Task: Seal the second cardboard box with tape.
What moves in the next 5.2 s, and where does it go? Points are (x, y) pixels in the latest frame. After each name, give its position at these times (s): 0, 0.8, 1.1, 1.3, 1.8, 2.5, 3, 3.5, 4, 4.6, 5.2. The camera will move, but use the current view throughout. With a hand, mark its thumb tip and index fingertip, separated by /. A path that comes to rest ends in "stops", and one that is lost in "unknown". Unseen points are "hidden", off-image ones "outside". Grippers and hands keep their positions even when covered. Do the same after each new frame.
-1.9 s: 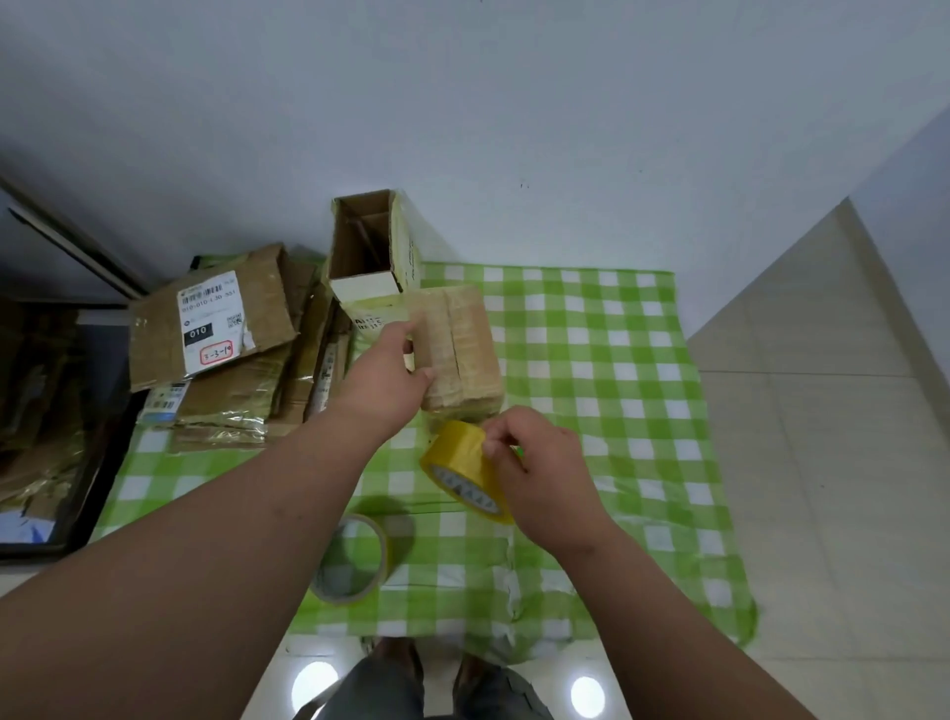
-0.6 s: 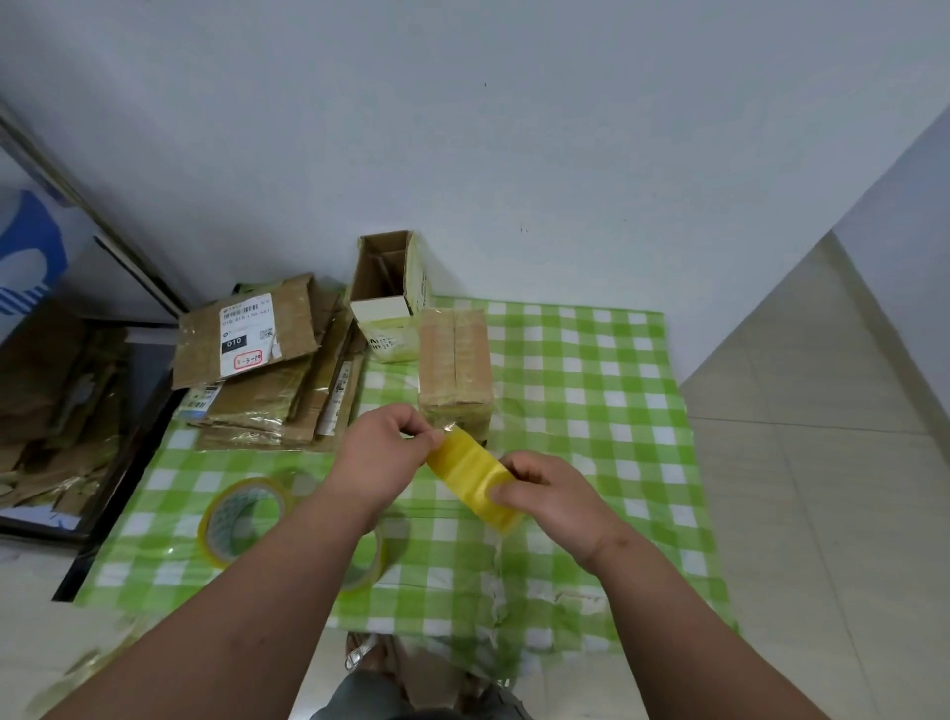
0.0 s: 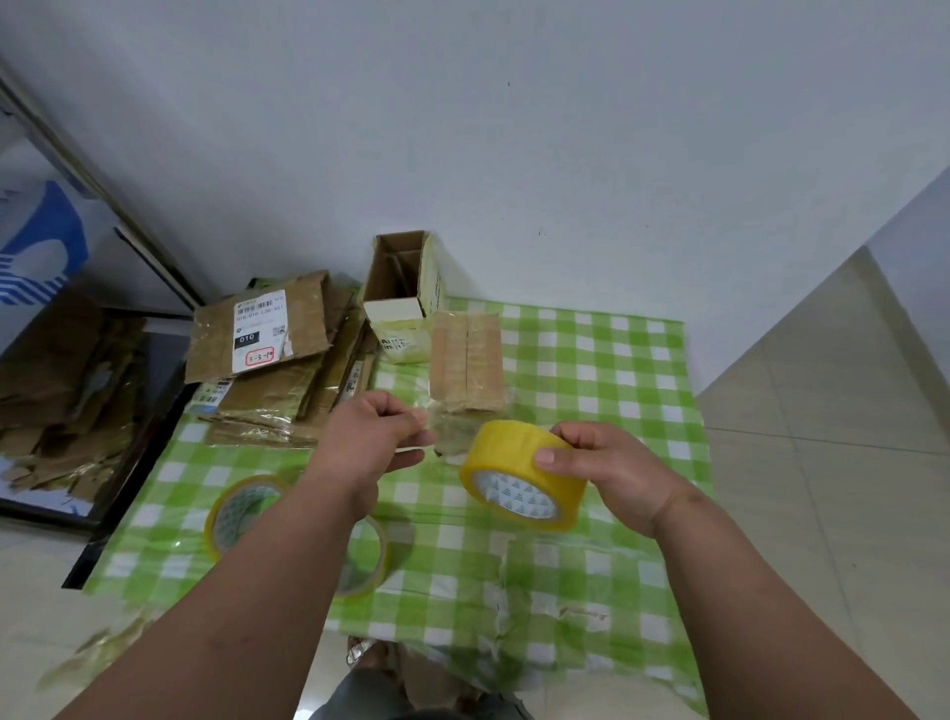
yellow packing tape roll: (521, 475) (592, 422) (592, 421) (585, 430) (536, 421) (523, 427) (534, 423) (520, 421) (527, 424) (518, 424) (516, 417)
small brown cardboard box: (468, 379) (468, 379) (468, 379) (468, 379) (468, 379) (475, 370) (483, 366) (477, 363) (484, 360) stops
left hand: (417, 415)/(414, 420) (393, 397)/(386, 401) (396, 406)/(388, 410) (401, 412)/(395, 416) (423, 417)/(419, 427) (417, 413)/(428, 402) (442, 410)/(437, 405) (447, 404)/(433, 406) (459, 409)/(440, 408) (449, 405)/(438, 380) (440, 389)/(440, 372)
right hand: (532, 462)/(537, 469) (565, 379)/(585, 402) (560, 378)/(590, 404) (550, 387)/(581, 409) (508, 397)/(542, 417) (514, 403)/(530, 407) (500, 422)/(515, 427) (484, 415)/(510, 426) (484, 413)/(509, 429) (479, 410)/(507, 423) (495, 418)/(501, 422)

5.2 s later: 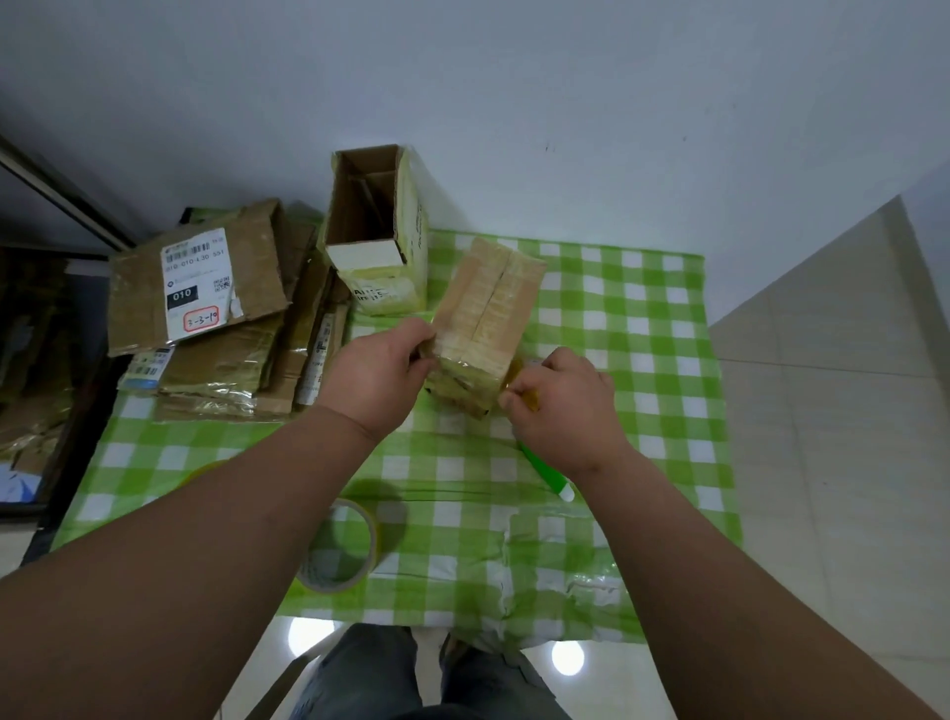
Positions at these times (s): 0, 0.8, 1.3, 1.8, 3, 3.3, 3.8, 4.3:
yellow packing tape roll: (522, 389) (482, 450) (472, 484) (460, 489) (462, 483) (464, 486) (464, 482) (454, 476)
small brown cardboard box: (484, 324) (533, 336) (533, 342) (540, 358) stops
green utility knife: (546, 471) (546, 471) (546, 471) (546, 471) (535, 437) (506, 435) (491, 422) (528, 418)
left hand: (431, 358)/(429, 335) (486, 378)/(460, 276) (480, 373)/(467, 275) (483, 423)/(444, 401) (469, 424)/(471, 426) (471, 421)/(472, 430) (473, 420)/(475, 429) (455, 414)/(453, 420)
right hand: (498, 392)/(504, 393) (484, 449)/(490, 425) (485, 457)/(481, 473) (478, 477)/(477, 478) (530, 450)/(536, 444) (502, 438)/(515, 436) (486, 417)/(497, 410) (526, 412)/(541, 412)

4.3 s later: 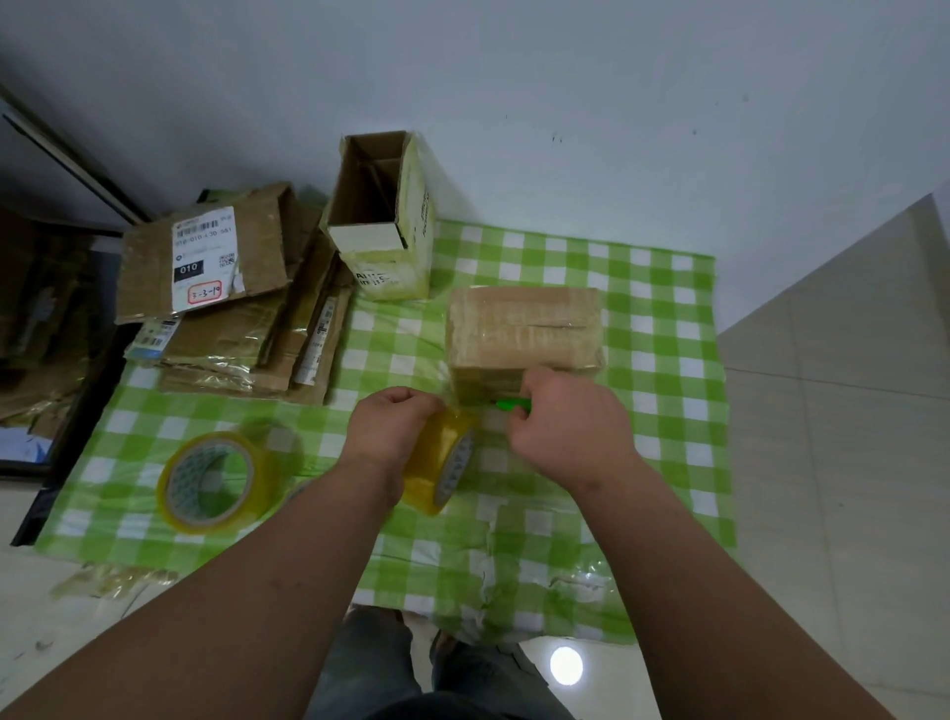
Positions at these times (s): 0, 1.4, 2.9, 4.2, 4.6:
yellow packing tape roll: (439, 460) (455, 476) (468, 469) (484, 461) (484, 460)
green utility knife: (514, 404) (549, 448) stops
left hand: (444, 399)/(442, 405) (441, 403)/(407, 374) (453, 370)/(485, 320) (442, 347)/(491, 313) (418, 351)/(453, 310)
right hand: (513, 398)/(528, 399) (473, 425)/(475, 436) (500, 428)/(500, 434) (497, 419)/(503, 427) (500, 420)/(505, 432)

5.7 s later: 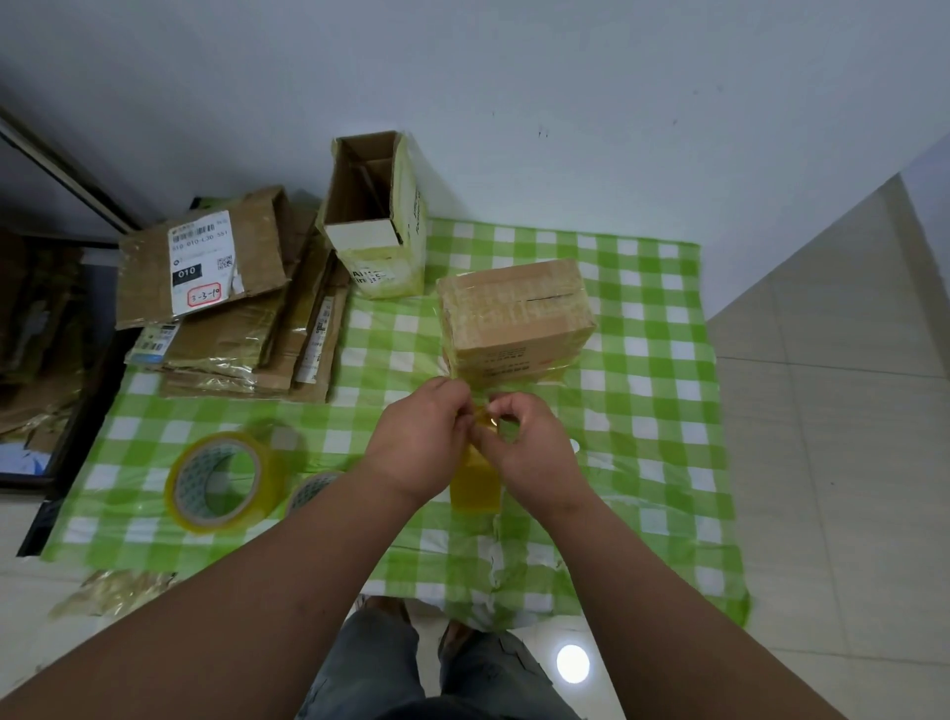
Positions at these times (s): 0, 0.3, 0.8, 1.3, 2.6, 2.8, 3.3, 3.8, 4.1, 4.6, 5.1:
yellow packing tape roll: (477, 466) (474, 466) (469, 470) (465, 502) stops
small brown cardboard box: (515, 322) (515, 322) (515, 322) (509, 311) (505, 267) (495, 268) (474, 222) (443, 208) (430, 199) (420, 196) (420, 196)
white and yellow-green carton: (376, 214) (376, 214) (376, 214) (376, 214) (376, 214) (376, 214) (376, 214) (365, 197) (363, 189) (347, 188) (347, 188)
left hand: (466, 410)/(466, 415) (437, 413)/(443, 423) (419, 433)/(426, 398) (459, 304)/(426, 288) (463, 253)/(470, 295) (465, 264)/(461, 284) (450, 258)/(452, 269) (365, 238)/(310, 219) (348, 204)/(317, 191) (348, 243)/(312, 198) (245, 314)/(228, 260)
right hand: (466, 427)/(484, 407) (448, 455)/(489, 396) (421, 470)/(445, 426) (553, 320)/(592, 286) (548, 334)/(548, 332) (541, 344)/(544, 316) (491, 294)/(507, 274) (468, 259)/(482, 241) (448, 250)/(467, 235) (450, 294)/(492, 270) (321, 328)/(323, 283)

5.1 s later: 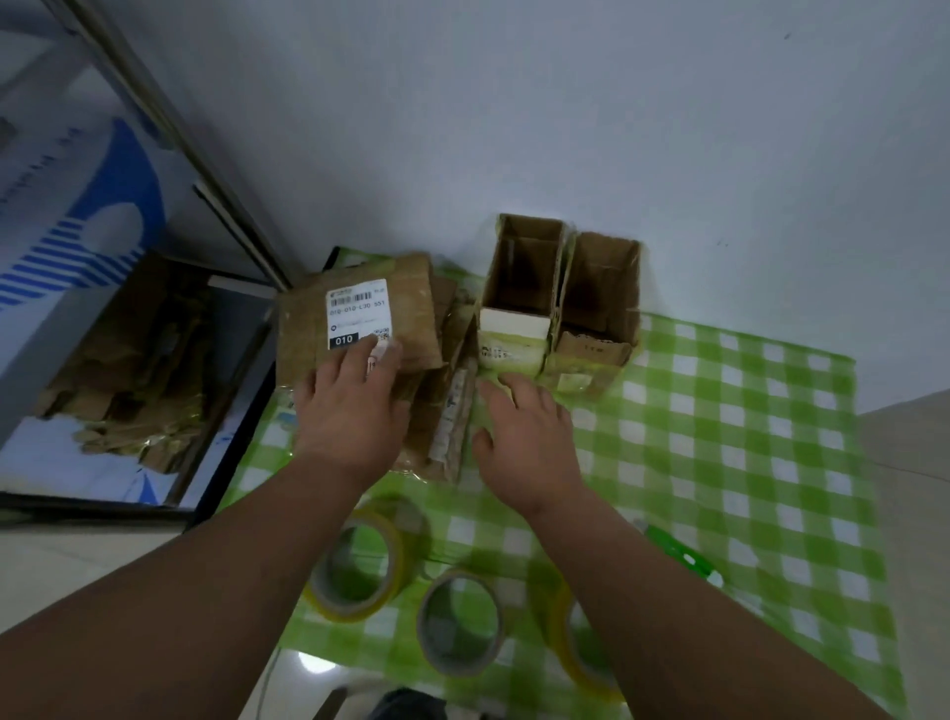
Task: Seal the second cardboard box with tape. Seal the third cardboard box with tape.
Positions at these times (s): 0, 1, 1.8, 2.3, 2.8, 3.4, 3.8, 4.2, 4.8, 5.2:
brown cardboard box with shipping label: (359, 322) (349, 263) (543, 386) (569, 445) (552, 479) (542, 483) (545, 481) (544, 484) (549, 490) (539, 493)
left hand: (402, 398)/(392, 339) (269, 312)/(291, 263) (438, 382)/(454, 334) (497, 381)/(524, 384) (552, 499)/(540, 460) (504, 472)/(514, 406) (510, 489)/(507, 427) (510, 491)/(504, 427) (522, 494)/(525, 444) (488, 561)/(478, 540)
right hand: (478, 424)/(480, 373) (390, 351)/(419, 255) (624, 388)/(678, 314) (623, 484)/(657, 399) (599, 503)/(601, 462) (593, 489)/(605, 434) (595, 500)/(598, 463) (600, 509)/(580, 475) (636, 582)/(640, 584) (567, 697)/(586, 665)

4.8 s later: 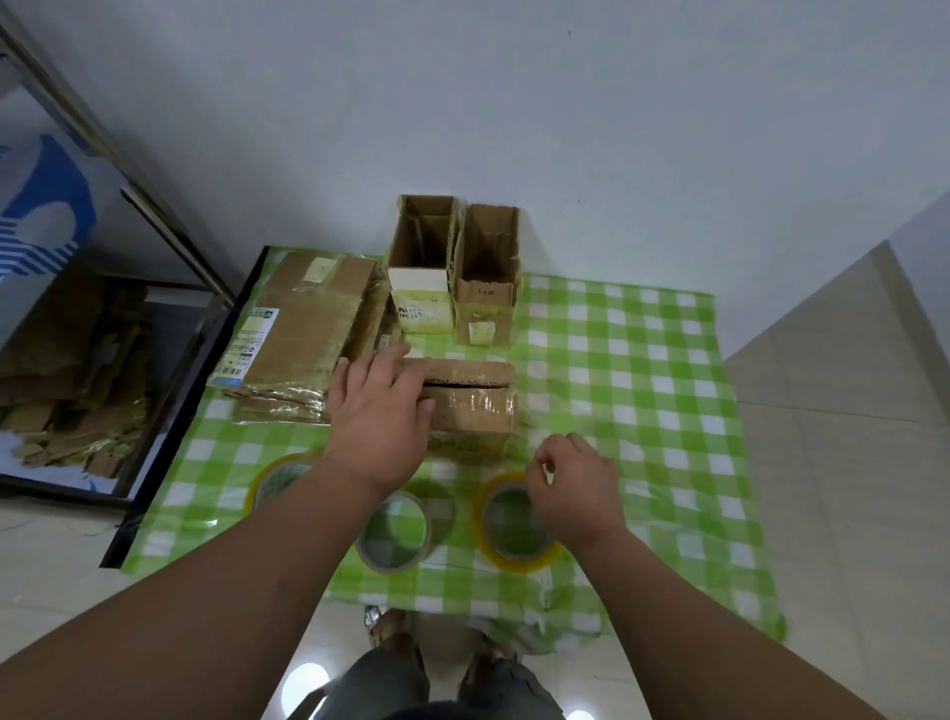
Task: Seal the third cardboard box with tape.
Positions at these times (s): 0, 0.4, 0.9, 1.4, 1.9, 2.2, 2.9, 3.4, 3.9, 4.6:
yellow packing tape roll: (518, 523) (517, 519) (494, 531) (476, 494) (486, 401) (542, 388) (576, 408) (566, 416) (558, 423) (549, 425)
left hand: (427, 401)/(428, 364) (401, 453)/(394, 443) (441, 497)/(442, 454) (421, 460)/(415, 464) (355, 352)/(356, 357) (327, 350)/(325, 357) (347, 372)/(352, 374) (359, 377)/(364, 381) (384, 391)/(383, 393) (428, 359)/(394, 380)
right hand: (532, 467)/(539, 472) (488, 574)/(506, 552) (505, 543)/(517, 539) (476, 502)/(478, 496) (476, 386)/(504, 393) (525, 340)/(554, 370) (536, 360)/(568, 389) (527, 370)/(545, 377) (519, 378)/(537, 386) (513, 376)/(535, 398)

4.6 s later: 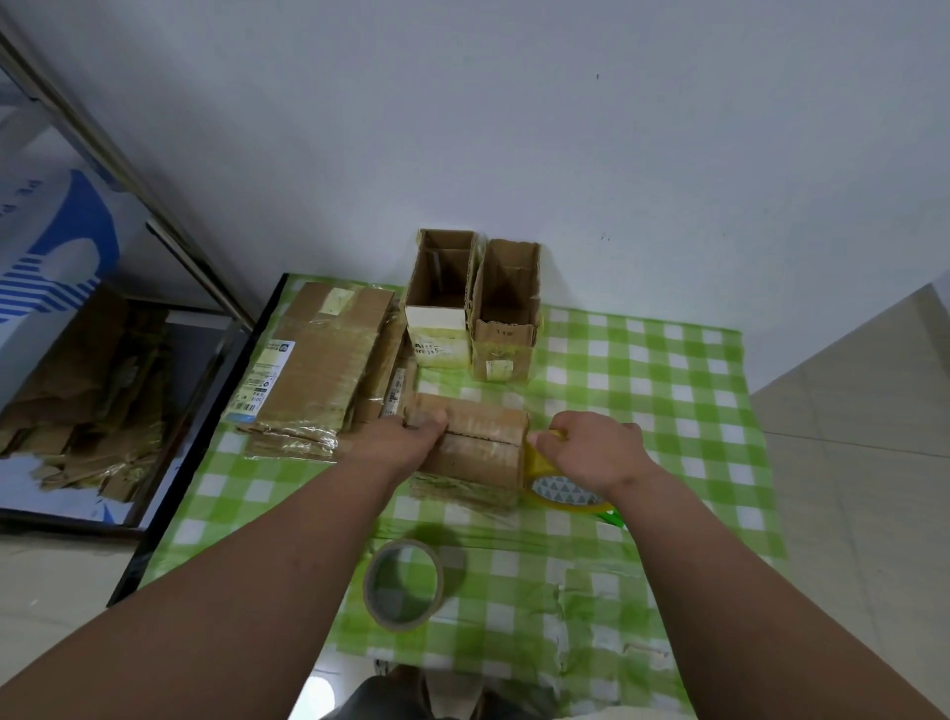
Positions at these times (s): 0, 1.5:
yellow packing tape roll: (568, 475) (545, 491)
left hand: (444, 405)/(408, 422) (422, 393)/(408, 433)
right hand: (532, 425)/(555, 449) (495, 408)/(540, 459)

